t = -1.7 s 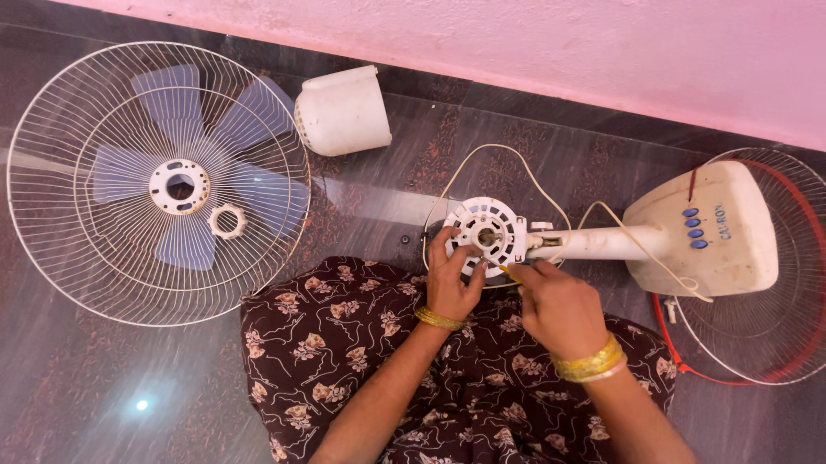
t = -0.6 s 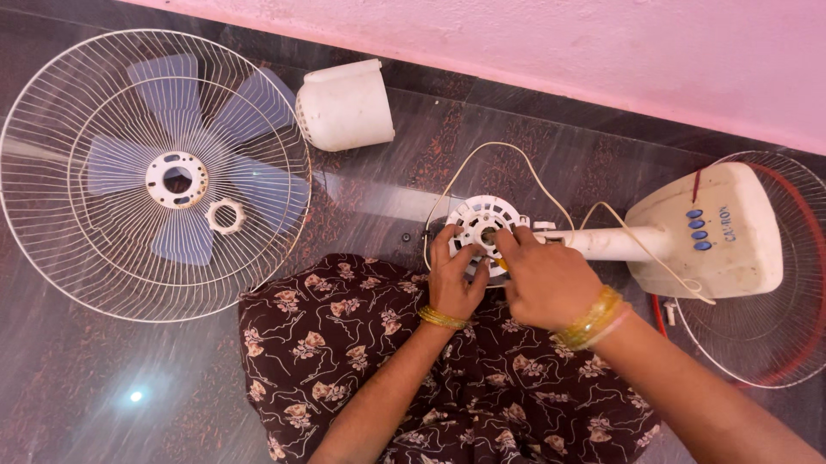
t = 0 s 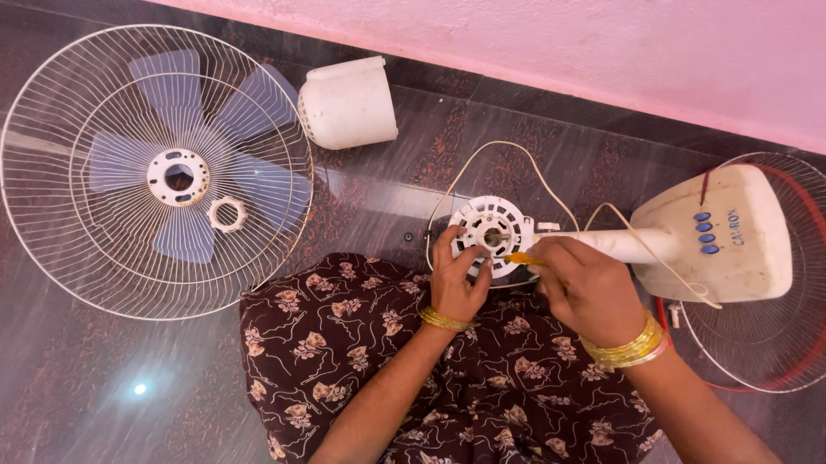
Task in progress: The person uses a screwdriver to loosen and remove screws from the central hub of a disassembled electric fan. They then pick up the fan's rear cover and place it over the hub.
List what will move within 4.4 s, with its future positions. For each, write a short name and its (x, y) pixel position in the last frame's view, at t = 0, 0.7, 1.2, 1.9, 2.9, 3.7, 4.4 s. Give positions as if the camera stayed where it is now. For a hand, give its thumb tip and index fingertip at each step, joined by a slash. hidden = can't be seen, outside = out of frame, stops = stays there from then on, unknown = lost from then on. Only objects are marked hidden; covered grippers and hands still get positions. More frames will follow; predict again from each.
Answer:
right hand: (544, 270)/(534, 258) (527, 272)/(524, 258) (507, 268)/(530, 261) (520, 277)/(525, 262) (513, 273)/(516, 259) (520, 269)/(523, 254) (523, 269)/(531, 269)

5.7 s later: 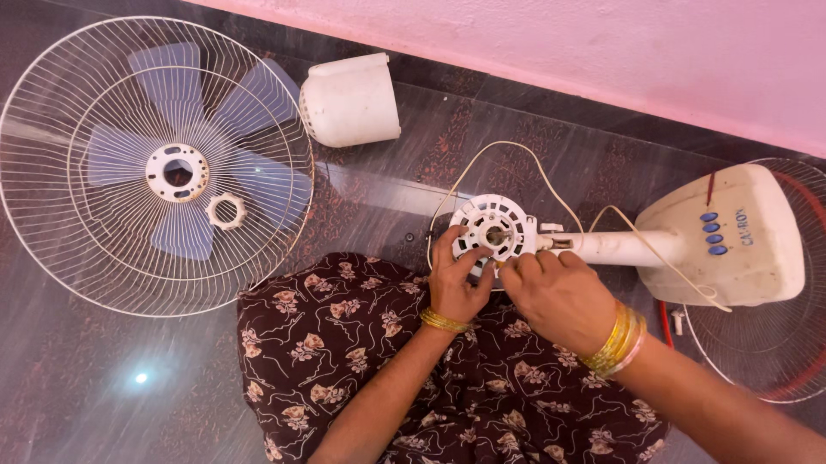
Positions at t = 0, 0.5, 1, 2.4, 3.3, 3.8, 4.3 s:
yellow-handled screwdriver: (499, 267) (510, 263) (508, 262) (501, 266) (502, 269) (514, 269) (545, 216)
left hand: (491, 264)/(487, 251) (490, 263)/(486, 250) (491, 266)/(482, 253) (494, 273)/(481, 253) (495, 272)/(481, 252) (493, 268)/(476, 245) (505, 276)/(473, 226)
right hand: (527, 289)/(521, 274) (521, 275)/(538, 268) (520, 264)/(530, 268) (508, 269)/(515, 262) (514, 275)/(511, 269) (516, 275)/(513, 272) (532, 232)/(531, 216)

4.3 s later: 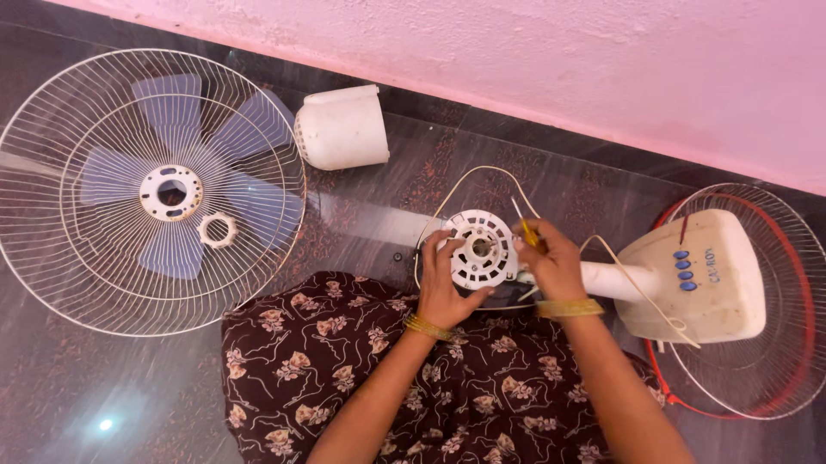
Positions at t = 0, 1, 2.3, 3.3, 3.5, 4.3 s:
small dark screw: hidden (400, 217) (460, 247) (465, 240) (464, 242) (463, 249)
left hand: (492, 289)/(460, 241) (404, 214)/(407, 198) (458, 245)/(463, 239) (461, 246)/(464, 243) stops

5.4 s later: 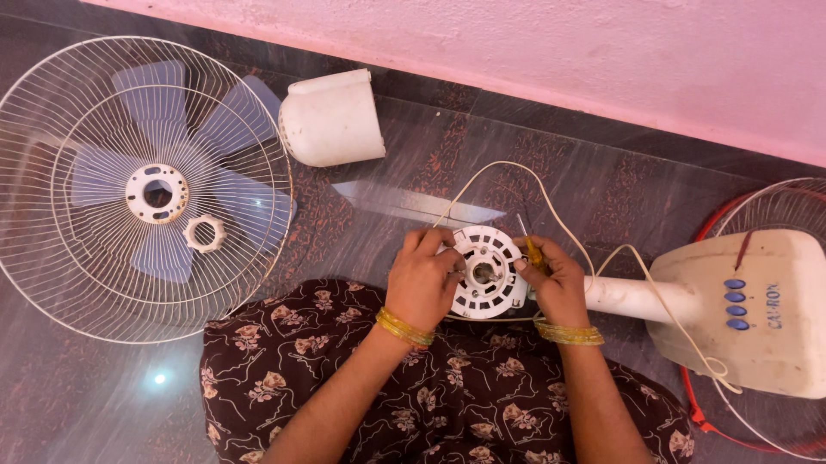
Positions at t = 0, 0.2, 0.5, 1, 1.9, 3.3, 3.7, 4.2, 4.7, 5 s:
yellow-handled screwdriver: (533, 253) (533, 252) (533, 253) (531, 260) (458, 242) (460, 244) (483, 230) (462, 269) stops
left hand: (454, 278)/(458, 268) (457, 274)/(461, 265) (460, 274)/(464, 262) (461, 273)/(464, 256) (452, 274)/(444, 240) stops
right hand: (516, 264)/(518, 242) (516, 264)/(516, 241) (515, 265)/(517, 242) (508, 266)/(507, 249) (464, 265)/(455, 246) (466, 273)/(468, 251) (494, 244)/(485, 227) (496, 295)/(471, 272) (496, 300)/(470, 275) (483, 285)/(477, 276)

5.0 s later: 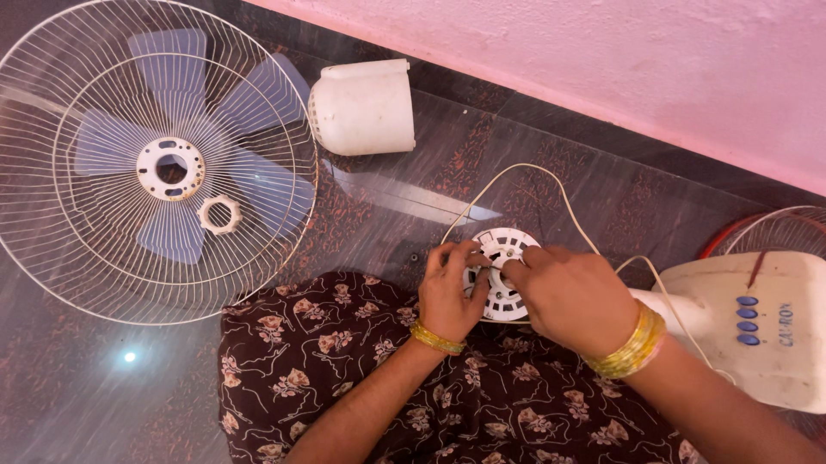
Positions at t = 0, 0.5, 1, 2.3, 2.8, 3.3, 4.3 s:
yellow-handled screwdriver: (501, 269) (529, 268) (546, 255) (542, 225) stops
left hand: (481, 273)/(477, 241) (482, 273)/(484, 243) (486, 273)/(496, 244) (483, 270)/(492, 262) (481, 267)/(484, 260) (480, 262)/(484, 258) (487, 277)/(493, 266)
right hand: (525, 286)/(518, 278) (547, 273)/(534, 261) (575, 268)/(553, 246) (548, 256)/(534, 238) stops

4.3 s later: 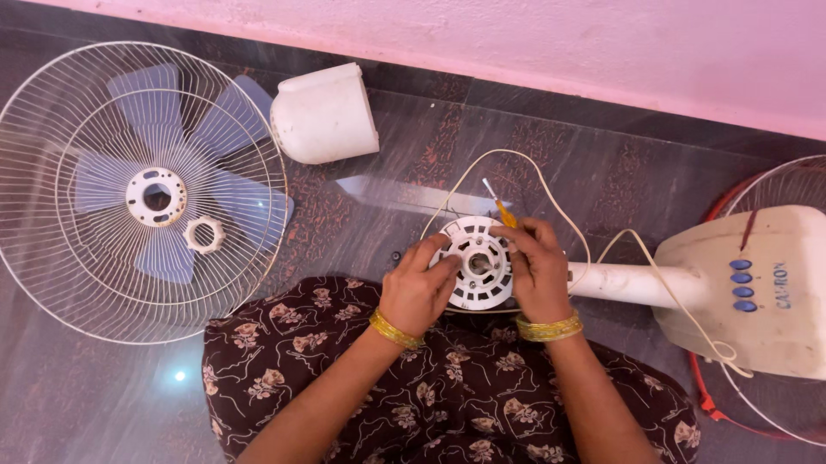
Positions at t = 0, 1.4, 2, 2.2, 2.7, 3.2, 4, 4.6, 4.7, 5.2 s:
yellow-handled screwdriver: (505, 214) (470, 269) (456, 263) (456, 263) (453, 264) (450, 268) (455, 263) (460, 271) (458, 270) (455, 266)
right hand: (514, 248)/(497, 228) (502, 305)/(473, 275) (492, 292)/(460, 270) (491, 292)/(459, 268) (487, 293)/(454, 266) (481, 287)/(470, 264) (455, 277)/(487, 270) (461, 287)/(486, 268) (475, 291)/(480, 263) (455, 277)/(482, 260)

